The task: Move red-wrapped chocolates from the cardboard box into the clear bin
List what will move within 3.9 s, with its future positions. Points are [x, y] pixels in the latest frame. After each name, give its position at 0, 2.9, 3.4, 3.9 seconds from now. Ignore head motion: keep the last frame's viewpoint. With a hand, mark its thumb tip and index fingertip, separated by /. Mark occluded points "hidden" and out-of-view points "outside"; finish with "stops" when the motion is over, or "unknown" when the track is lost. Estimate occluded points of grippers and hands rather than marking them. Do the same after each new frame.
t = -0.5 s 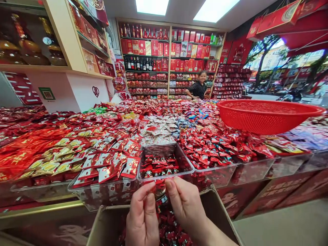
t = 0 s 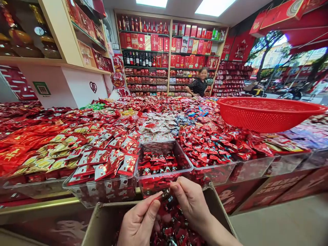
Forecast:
right hand: [173, 184]/[177, 200] [172, 235]/[165, 233] outside [157, 204]/[159, 207]

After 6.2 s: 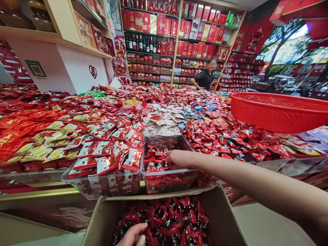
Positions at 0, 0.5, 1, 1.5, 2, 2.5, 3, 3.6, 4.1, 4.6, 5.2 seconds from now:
red-wrapped chocolate: hidden hidden hidden [173, 220] [177, 226] [178, 222] [178, 222] [189, 166] hidden hidden hidden
right hand: [174, 167]/[173, 168] [176, 194]/[170, 197] outside [174, 208]/[177, 219] [180, 205]/[181, 222] [184, 210]/[189, 232] [185, 209]/[191, 230] [198, 175]/[202, 173] unknown

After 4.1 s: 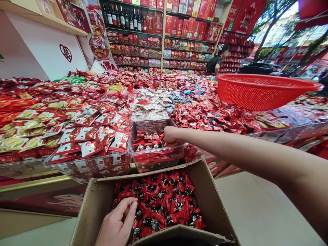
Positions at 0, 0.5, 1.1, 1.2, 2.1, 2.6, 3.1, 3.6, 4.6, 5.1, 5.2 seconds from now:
red-wrapped chocolate: hidden hidden hidden hidden hidden [162, 193] [166, 202] [159, 186] hidden hidden hidden
left hand: [136, 206]/[136, 202] [138, 207]/[139, 205] [137, 222]/[142, 213] [137, 232]/[143, 212] [147, 204]/[149, 197] [170, 198]/[164, 182] [170, 204]/[173, 191] [153, 188]/[161, 182] [153, 207]/[157, 204] [154, 211]/[157, 204] [153, 210]/[156, 204]

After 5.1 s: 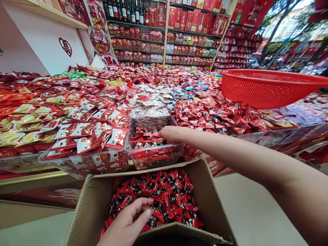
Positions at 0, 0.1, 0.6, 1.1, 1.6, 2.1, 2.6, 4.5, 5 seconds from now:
red-wrapped chocolate: hidden hidden hidden hidden [158, 188] [161, 189] [154, 202] hidden hidden
left hand: [150, 210]/[154, 203] [149, 209]/[153, 202] [145, 217]/[148, 211] [147, 210]/[147, 198] [158, 181]/[157, 189] [155, 187]/[157, 195] [159, 192]/[159, 180] unknown
right hand: [168, 144]/[164, 142] [169, 142]/[167, 142] [174, 212]/[165, 199] [161, 205]/[162, 203] [160, 176]/[165, 187] [159, 194]/[159, 187] [162, 201]/[157, 202] [158, 132]/[158, 131] [170, 217]/[162, 203]

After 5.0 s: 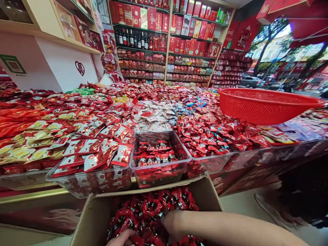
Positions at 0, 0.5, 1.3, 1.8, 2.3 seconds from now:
red-wrapped chocolate: hidden [145, 225] [156, 196] [162, 201] [152, 203]
right hand: outside/[167, 229] [150, 243]/[149, 236] [161, 187]/[159, 197] [169, 187]/[173, 205] [165, 214]/[158, 208]

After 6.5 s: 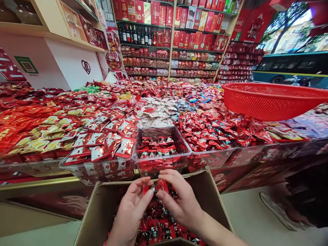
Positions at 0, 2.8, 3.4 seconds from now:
left hand: [151, 189]/[149, 180] [140, 229]/[144, 222] [154, 195]/[156, 189]
right hand: [160, 197]/[158, 181] [169, 221]/[172, 216] [159, 183]/[163, 193]

